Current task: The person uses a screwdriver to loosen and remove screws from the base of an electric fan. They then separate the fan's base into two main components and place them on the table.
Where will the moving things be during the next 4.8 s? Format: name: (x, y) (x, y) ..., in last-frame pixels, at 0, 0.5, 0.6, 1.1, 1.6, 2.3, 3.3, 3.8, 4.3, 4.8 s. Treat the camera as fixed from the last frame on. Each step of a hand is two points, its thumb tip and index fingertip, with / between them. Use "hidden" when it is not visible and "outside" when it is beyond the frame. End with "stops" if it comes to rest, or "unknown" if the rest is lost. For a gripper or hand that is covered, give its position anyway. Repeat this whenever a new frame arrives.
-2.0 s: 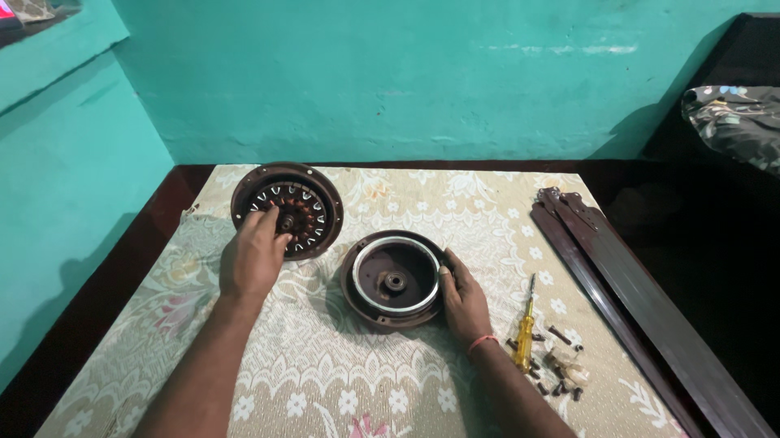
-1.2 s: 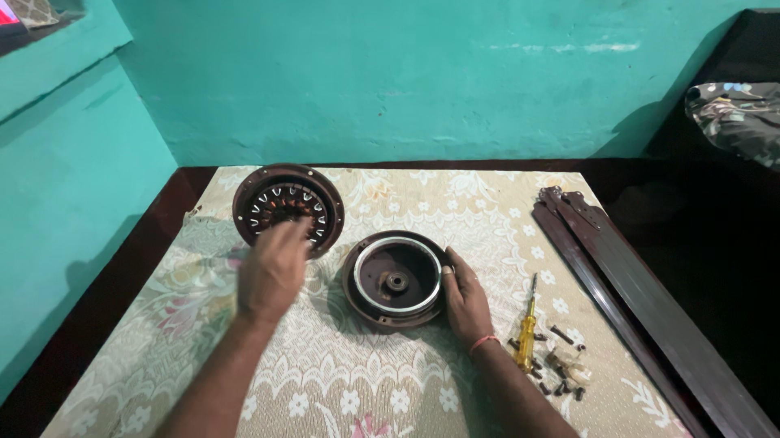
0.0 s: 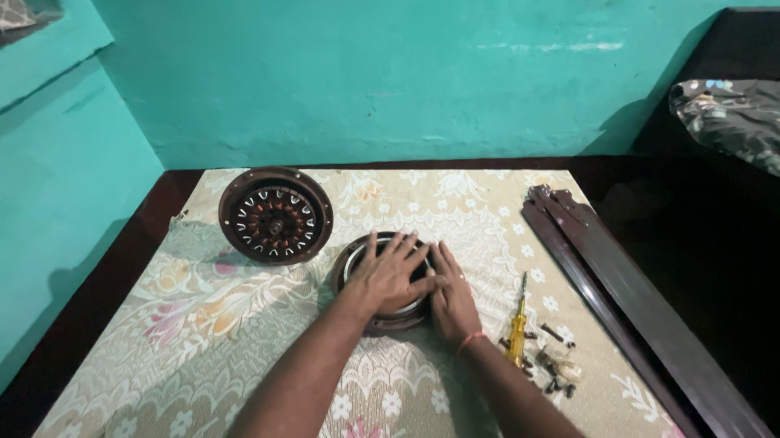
dark brown fan motor housing with stator coils and shaft: (275, 217) (275, 217) (275, 217) (275, 217) (275, 217) (256, 220) (265, 219) (274, 220) stops
left hand: (443, 285)/(426, 242) (408, 266)/(372, 229) (395, 268)/(356, 238) (402, 343)/(384, 294) (341, 303)/(322, 284) (242, 202)/(216, 191) (293, 213)/(263, 185) (312, 219)/(284, 191) (274, 208)/(269, 167) (277, 228)/(266, 159)
right hand: (431, 274)/(431, 245) (418, 273)/(429, 241) (420, 272)/(430, 244) (374, 358)/(368, 316) (434, 287)/(439, 263) (436, 285)/(441, 262) (443, 296)/(448, 283) (444, 272)/(439, 275) stops

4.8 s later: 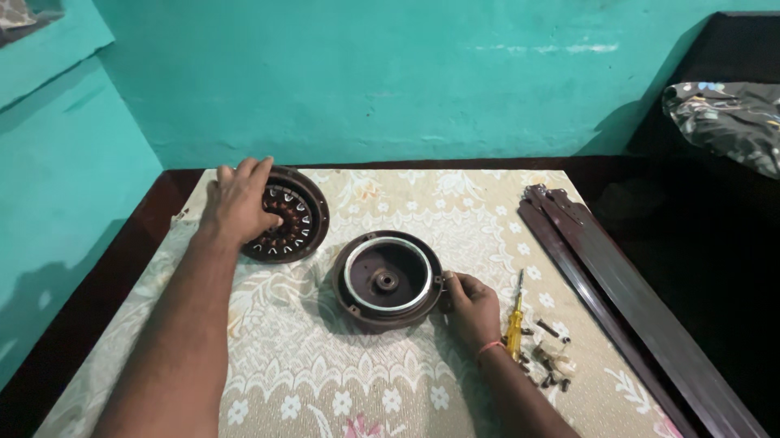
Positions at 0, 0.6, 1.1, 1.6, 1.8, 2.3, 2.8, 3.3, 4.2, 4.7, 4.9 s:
dark brown fan motor housing with stator coils and shaft: (277, 215) (281, 240) (266, 278) (269, 283) (272, 285) (265, 285) (266, 295) (269, 292) (270, 295) (365, 266) (380, 271)
left hand: (278, 227)/(267, 158) (271, 260)/(266, 215) (239, 325)/(254, 271) (261, 259)/(236, 238) (279, 258)/(255, 252) (266, 259)/(251, 262) (281, 272)/(271, 270) (275, 277)/(260, 273) (278, 281)/(263, 279) (376, 251)/(368, 254) (391, 252)/(379, 255)
right hand: (448, 274)/(441, 278) (448, 278)/(442, 279) (448, 281)/(442, 283) (448, 277)/(443, 276) (447, 267)/(440, 266) (444, 255)/(437, 261) (447, 274)/(439, 268) (453, 273)/(446, 268) (448, 277)/(440, 268) stops

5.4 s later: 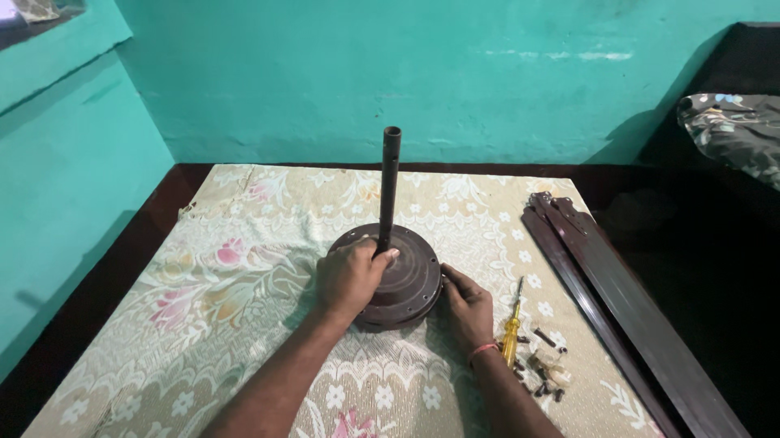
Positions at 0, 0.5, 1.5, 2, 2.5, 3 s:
left hand: (397, 251)/(383, 256) (396, 246)/(386, 258) (395, 251)/(386, 257) (396, 254)/(385, 261) (389, 319)/(328, 245) (372, 332)/(315, 251)

